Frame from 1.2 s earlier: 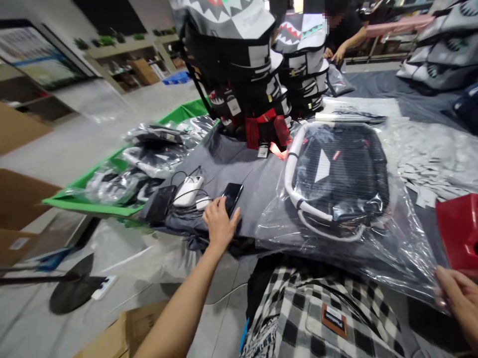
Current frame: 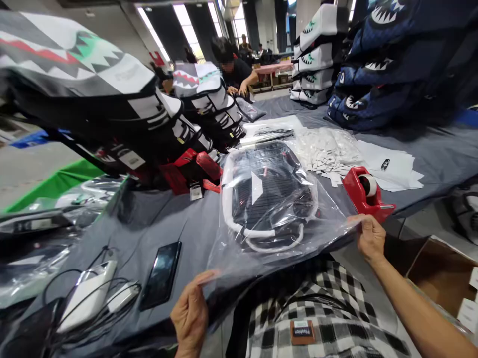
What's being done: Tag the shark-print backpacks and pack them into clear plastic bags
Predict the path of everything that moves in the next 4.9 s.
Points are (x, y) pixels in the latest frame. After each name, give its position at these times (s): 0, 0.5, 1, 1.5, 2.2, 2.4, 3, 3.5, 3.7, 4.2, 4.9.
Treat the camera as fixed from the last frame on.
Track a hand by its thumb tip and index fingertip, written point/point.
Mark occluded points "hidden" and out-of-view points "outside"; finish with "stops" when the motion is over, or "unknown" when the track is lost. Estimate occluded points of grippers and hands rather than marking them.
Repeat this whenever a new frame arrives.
clear plastic bag with backpack inside: (270, 202) (270, 197) (273, 197) (272, 195) (266, 196) (264, 194) (265, 195) (264, 193) (264, 192) (265, 193) (264, 197)
left hand: (195, 283)/(209, 277) (241, 247)/(229, 235) (274, 243)/(269, 247) (274, 231)/(271, 240) (275, 230)/(270, 239) (275, 230)/(269, 241) (273, 228)/(270, 240) (274, 227)/(272, 239) (274, 228)/(272, 238) (240, 237)/(240, 241) (242, 236)/(238, 243)
right hand: (365, 217)/(352, 223) (344, 205)/(340, 212) (346, 206)/(341, 213) (337, 208)/(340, 215) (378, 194)/(381, 206) (387, 198)/(394, 208) (335, 211)/(342, 216) (293, 214)/(299, 202) (292, 236)/(296, 222) (290, 239)/(296, 225) (376, 194)/(380, 205)

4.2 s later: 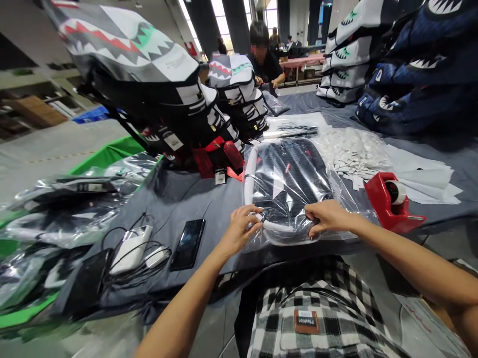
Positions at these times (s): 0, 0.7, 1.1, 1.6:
right hand: (307, 234)/(315, 221) (404, 204)/(406, 216) (415, 214)/(419, 223) (402, 225)/(417, 240)

